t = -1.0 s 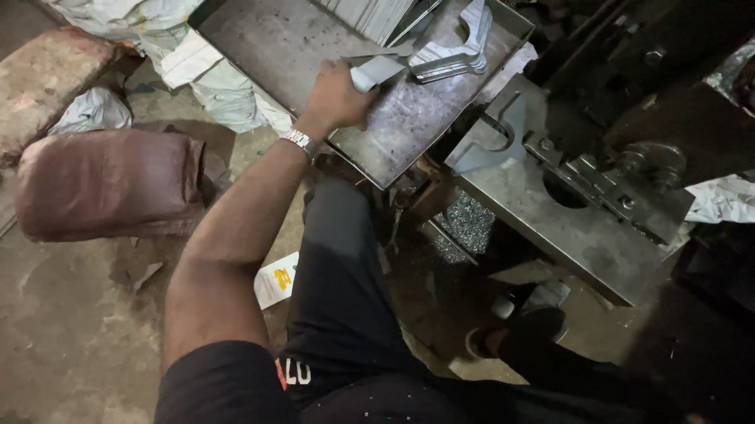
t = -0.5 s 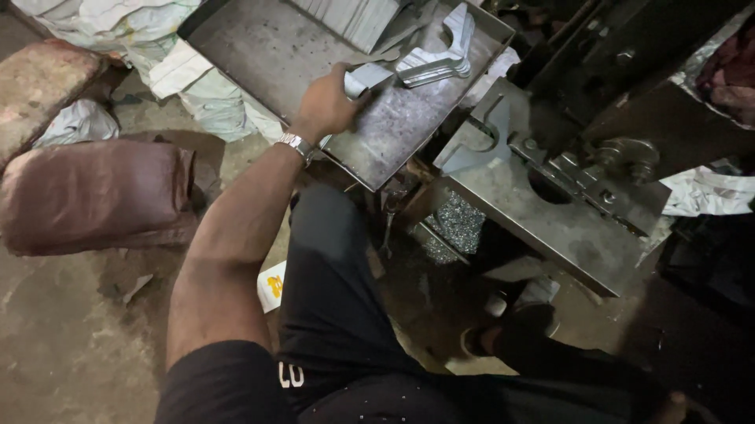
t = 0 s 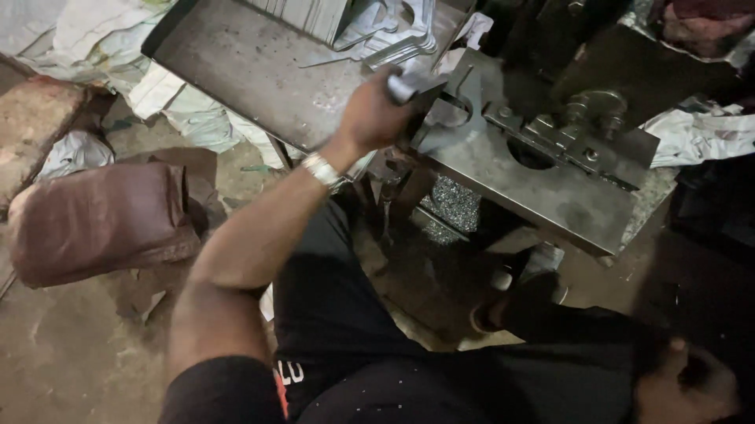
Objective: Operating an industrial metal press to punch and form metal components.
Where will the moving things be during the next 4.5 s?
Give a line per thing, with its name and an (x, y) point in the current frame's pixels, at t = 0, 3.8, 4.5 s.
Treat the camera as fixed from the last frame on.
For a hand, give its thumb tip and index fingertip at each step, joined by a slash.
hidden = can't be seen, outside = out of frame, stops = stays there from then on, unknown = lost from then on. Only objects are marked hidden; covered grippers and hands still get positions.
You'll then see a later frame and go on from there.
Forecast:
stack of curved metal plates: (413, 91) (469, 110) hidden
stack of curved metal plates: hidden (323, 71) (466, 54)
left hand: (424, 98)/(400, 69) (323, 65)/(293, 53) (475, 70)/(453, 27)

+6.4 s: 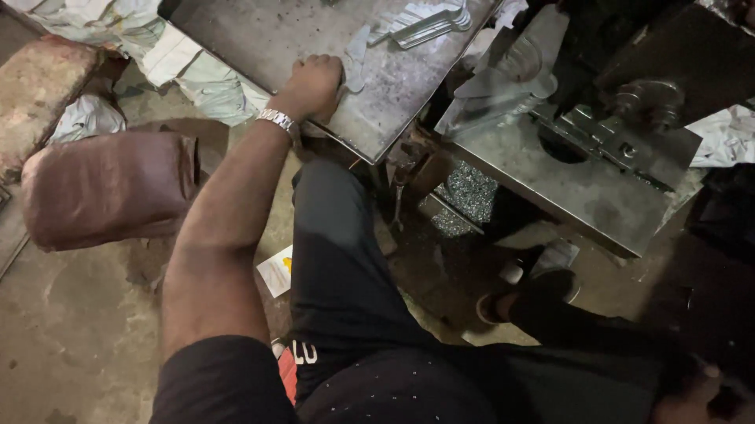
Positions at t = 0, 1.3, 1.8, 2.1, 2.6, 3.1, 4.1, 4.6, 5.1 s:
curved flat metal plate: (354, 68) (388, 35) (389, 19) (379, 14) (351, 26) (405, 74) (541, 66) (557, 72) (628, 173)
left hand: (339, 92)/(333, 72) (387, 46)/(392, 14) (374, 38)/(397, 9) (371, 33)/(380, 9) (351, 57)/(338, 39) (393, 75)/(395, 79) (530, 98)/(532, 72) (541, 86)/(567, 59) (578, 205)/(597, 191)

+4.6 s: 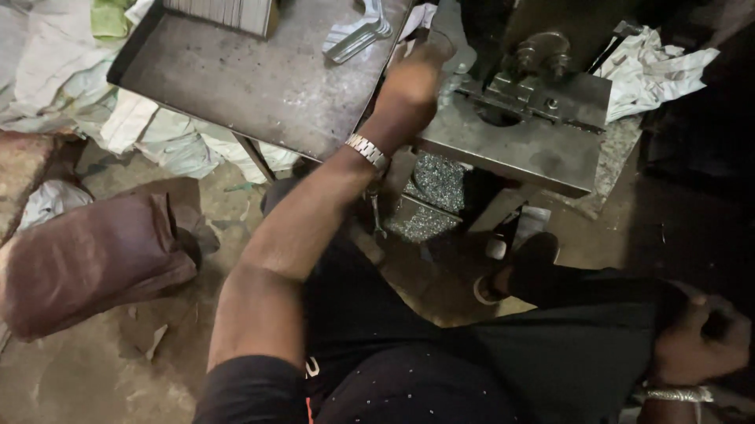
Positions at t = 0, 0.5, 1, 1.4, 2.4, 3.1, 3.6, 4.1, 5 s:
curved flat metal plate: (431, 65) (517, 134) (510, 136) (518, 140) (511, 152) (514, 152) (534, 156) (570, 200) (581, 150)
curved flat metal plate: hidden hidden hidden hidden hidden (442, 67) (526, 146) (530, 141) (523, 144)
left hand: (434, 79)/(446, 52) (494, 172)/(507, 156) (488, 194)/(505, 165) (487, 192)/(508, 161) (479, 151)/(479, 124) (453, 95)/(459, 68) (486, 193)/(495, 172) (505, 185)/(512, 156) (503, 191)/(516, 166)
right hand: (692, 301)/(692, 302) (725, 316)/(724, 329) (697, 328)/(725, 331) (590, 189)/(601, 185) (528, 183)/(522, 186) (528, 138)/(517, 153) (530, 146)/(518, 159) (597, 176)/(595, 178) (532, 180)/(529, 146)

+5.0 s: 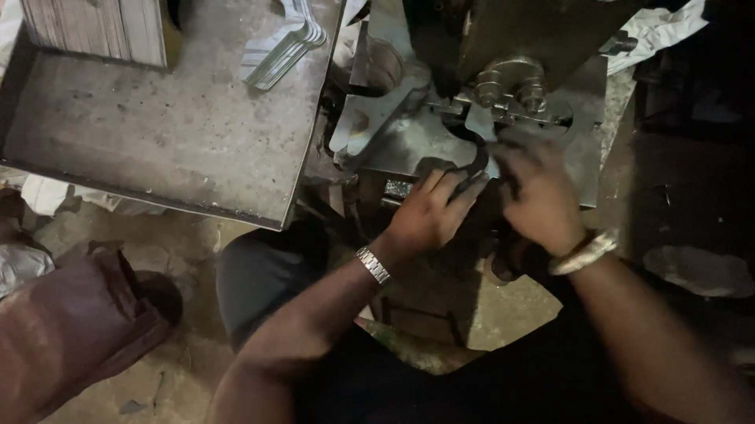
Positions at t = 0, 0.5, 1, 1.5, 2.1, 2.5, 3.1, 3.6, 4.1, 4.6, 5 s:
curved flat metal plate: (487, 151) (486, 188) (480, 161) (497, 171) (579, 147) (569, 150) (549, 155) hidden hidden hidden hidden
curved flat metal plate: hidden hidden (366, 92) (482, 147) (487, 144) (487, 145) (482, 190) (482, 165) (508, 168) (564, 150) (550, 152)
curved flat metal plate: hidden hidden hidden hidden hidden hidden hidden (367, 98) (490, 168) (489, 140) (490, 143)
left hand: (471, 205)/(482, 175) (415, 155)/(406, 109) (387, 119)/(384, 81) (445, 209)/(458, 179) (468, 204)/(471, 167) (468, 202)/(474, 168) (423, 164)/(409, 102) (385, 126)/(388, 92) (455, 225)/(469, 194) (467, 201)/(478, 174) (470, 204)/(478, 168)
right hand: (504, 186)/(497, 146) (496, 183)/(493, 193) (494, 133)/(487, 157) (512, 155)/(506, 160) (598, 115)/(603, 109) (574, 143)/(585, 110) (490, 187)/(491, 193) (493, 132)/(490, 154) (507, 149)/(505, 163) (598, 126)/(604, 128) (589, 110)/(611, 99)

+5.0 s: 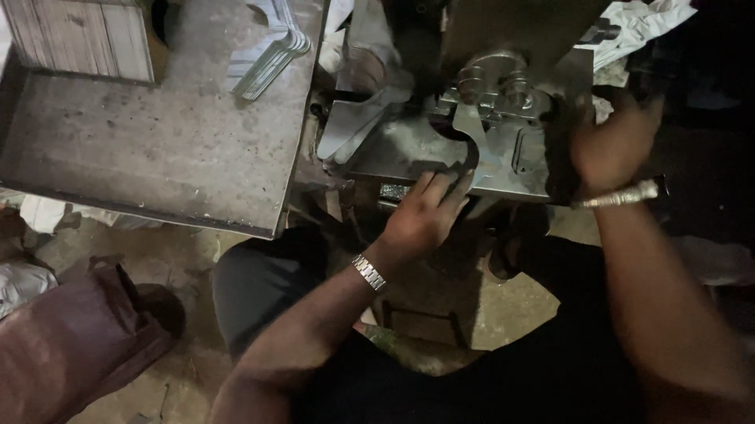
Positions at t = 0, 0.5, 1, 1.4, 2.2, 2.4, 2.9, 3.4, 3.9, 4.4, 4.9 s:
curved flat metal plate: (479, 144) (478, 157) (466, 164) (470, 162) (503, 182) (498, 183) (494, 187) (494, 188) (536, 184) (573, 164) (543, 153)
curved flat metal plate: hidden hidden hidden hidden hidden hidden hidden (353, 101) (480, 161) (483, 143) (481, 148)
left hand: (462, 205)/(468, 169) (469, 227)/(474, 181) (371, 130)/(360, 93) (370, 125)/(362, 94) (362, 124)/(364, 98) (364, 122)/(364, 97) (366, 122)/(364, 92) (363, 121)/(367, 92) (440, 215)/(462, 181) (459, 201)/(477, 168) (465, 202)/(475, 170)
right hand: (577, 108)/(598, 97) (484, 195)/(477, 167) (483, 139)/(470, 154) (485, 136)/(475, 155) (519, 159)/(510, 179) (515, 162)/(507, 176) (510, 165)/(497, 172) (507, 168)/(494, 172) (550, 155)/(544, 167) (604, 134)/(598, 134) (586, 115)/(610, 105)

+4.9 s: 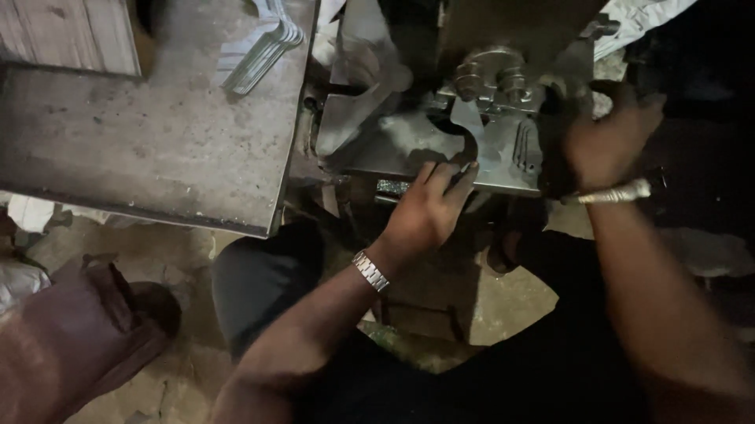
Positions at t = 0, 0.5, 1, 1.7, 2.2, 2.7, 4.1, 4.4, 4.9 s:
curved flat metal plate: (478, 139) (463, 174) (467, 153) (503, 180) (544, 131) (528, 137) (528, 137) (528, 137) hidden
curved flat metal plate: hidden hidden (341, 96) (460, 172) (473, 152) (466, 165) (477, 142) (464, 190) (469, 153)
left hand: (462, 195)/(471, 162) (439, 187)/(432, 143) (365, 117)/(363, 87) (421, 238)/(436, 211) (435, 222)/(445, 193) (447, 241)/(449, 186) (449, 201)/(443, 210) (432, 203)/(431, 227) (353, 125)/(352, 87)
right hand: (585, 103)/(609, 93) (493, 193)/(489, 186) (479, 128)/(471, 148) (533, 155)/(523, 154) (576, 91)/(594, 75) (482, 212)/(467, 189) (501, 151)/(494, 131) (491, 192)/(481, 175) (476, 128)/(480, 147)

